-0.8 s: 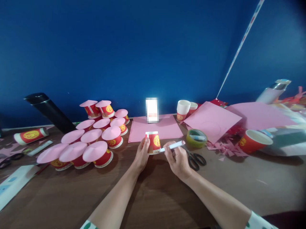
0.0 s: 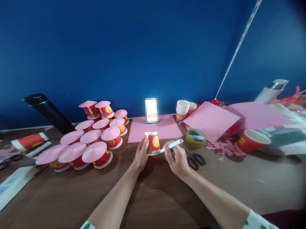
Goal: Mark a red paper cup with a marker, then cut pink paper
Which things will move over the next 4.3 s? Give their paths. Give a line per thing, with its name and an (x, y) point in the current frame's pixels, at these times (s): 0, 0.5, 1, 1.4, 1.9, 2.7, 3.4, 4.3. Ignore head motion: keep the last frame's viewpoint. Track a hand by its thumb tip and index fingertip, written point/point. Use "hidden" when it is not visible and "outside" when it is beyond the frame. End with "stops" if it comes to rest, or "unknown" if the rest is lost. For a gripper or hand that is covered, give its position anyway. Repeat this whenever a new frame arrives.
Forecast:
white marker: (171, 146) (171, 145) (172, 145) (172, 145) (172, 145) (170, 149) (167, 151) (167, 151)
right hand: (167, 147)/(165, 149) (167, 147)/(165, 149) (168, 146)/(166, 148) (168, 146)/(166, 148) (168, 147)/(166, 149) (166, 148)/(162, 141) (163, 150)/(158, 145) (164, 150)/(159, 143)

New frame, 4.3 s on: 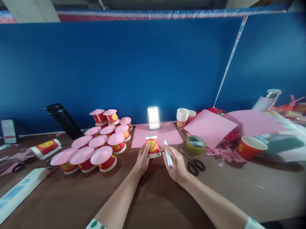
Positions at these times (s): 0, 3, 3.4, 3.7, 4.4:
white marker: (168, 155) (170, 156) (171, 157) (171, 157) (171, 160)
right hand: (165, 154)/(160, 147) (165, 157)/(160, 152) (164, 157)/(161, 157) stops

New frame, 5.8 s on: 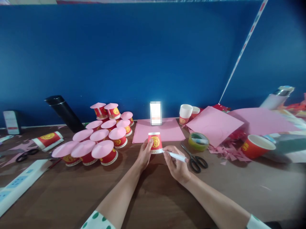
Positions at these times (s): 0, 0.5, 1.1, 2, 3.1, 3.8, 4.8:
white marker: (175, 155) (174, 152) (173, 151) (172, 151) (171, 151) (172, 149) (173, 149)

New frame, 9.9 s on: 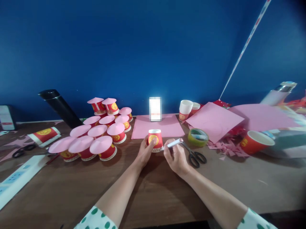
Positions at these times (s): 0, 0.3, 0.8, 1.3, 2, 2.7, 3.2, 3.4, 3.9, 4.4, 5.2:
white marker: (172, 144) (173, 144) (173, 144) (174, 143) (174, 143) (172, 143) (174, 143) (175, 143) (173, 143) (177, 146) (170, 150)
left hand: (156, 139)/(157, 137) (155, 139)/(156, 137) (155, 139)/(156, 137) (155, 139)/(156, 137) (155, 140)/(157, 138) (156, 140)/(154, 135) (155, 139)/(155, 137) (155, 139)/(155, 137) (155, 140)/(155, 137) (149, 136)/(153, 136) (151, 136)/(156, 134)
right hand: (166, 147)/(165, 148) (167, 146)/(166, 148) (167, 146)/(166, 147) (168, 145)/(167, 147) (168, 145)/(167, 146) (167, 146)/(167, 147) (168, 146)/(167, 148) (169, 145)/(167, 147) (168, 145)/(167, 147) (172, 145)/(168, 141) (165, 148)/(160, 143)

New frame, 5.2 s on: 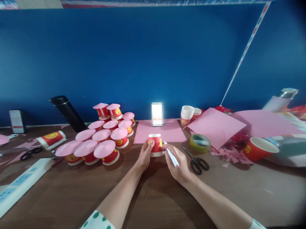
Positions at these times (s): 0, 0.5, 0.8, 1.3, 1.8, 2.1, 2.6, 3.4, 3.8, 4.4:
right hand: (167, 154)/(162, 148) (169, 154)/(164, 148) (168, 154)/(164, 147) (169, 154)/(164, 149) (169, 154)/(166, 152) (168, 153)/(166, 154) (166, 155)/(165, 159) stops

